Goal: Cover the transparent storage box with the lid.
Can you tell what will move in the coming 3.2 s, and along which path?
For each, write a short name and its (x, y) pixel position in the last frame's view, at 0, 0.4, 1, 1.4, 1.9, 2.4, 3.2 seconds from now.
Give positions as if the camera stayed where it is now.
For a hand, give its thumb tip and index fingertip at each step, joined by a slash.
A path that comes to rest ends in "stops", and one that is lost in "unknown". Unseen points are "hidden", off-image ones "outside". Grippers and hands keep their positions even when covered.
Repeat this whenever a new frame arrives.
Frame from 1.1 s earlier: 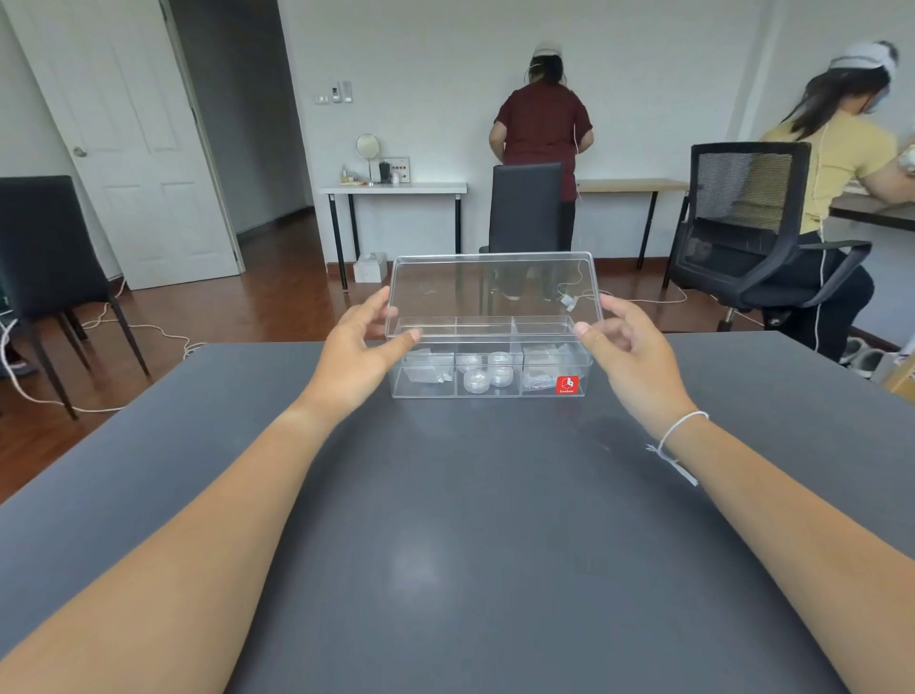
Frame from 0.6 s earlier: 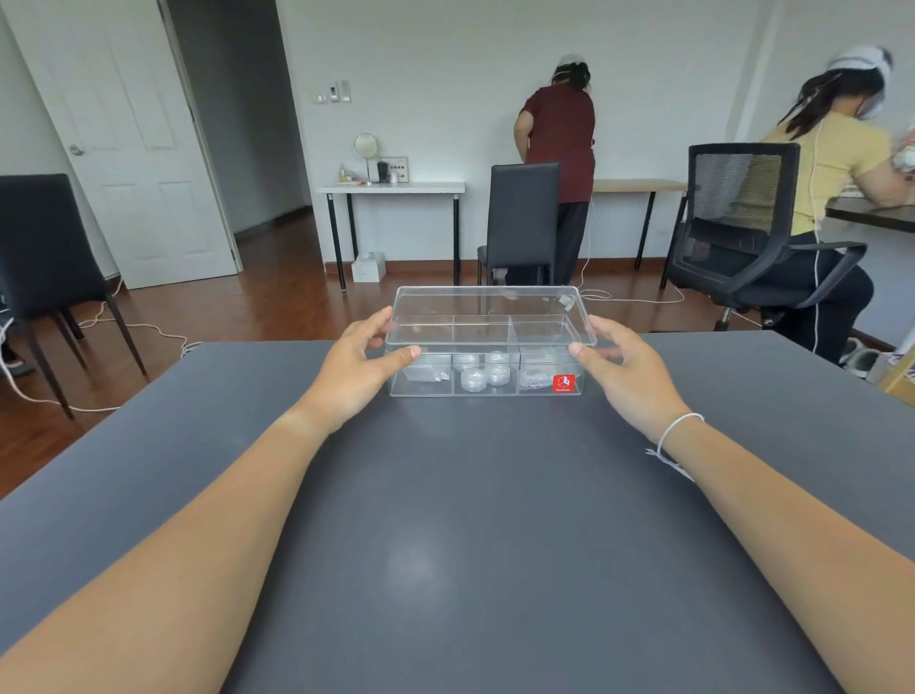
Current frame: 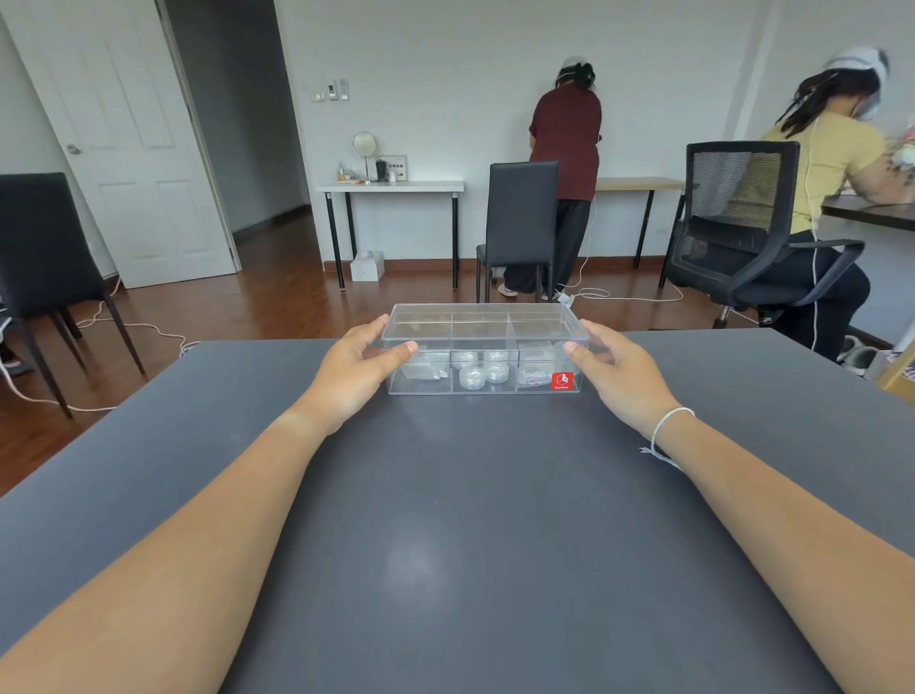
left hand: (412, 342)/(392, 314) (413, 344)/(393, 319) (418, 356)/(406, 315) (418, 356)/(411, 323) (419, 355)/(412, 324) (420, 356)/(411, 325) (417, 363)/(410, 333)
right hand: (569, 340)/(573, 315) (570, 338)/(572, 318) (560, 355)/(565, 319) (561, 355)/(565, 320) (565, 350)/(567, 322) (563, 351)/(564, 326) (560, 360)/(562, 334)

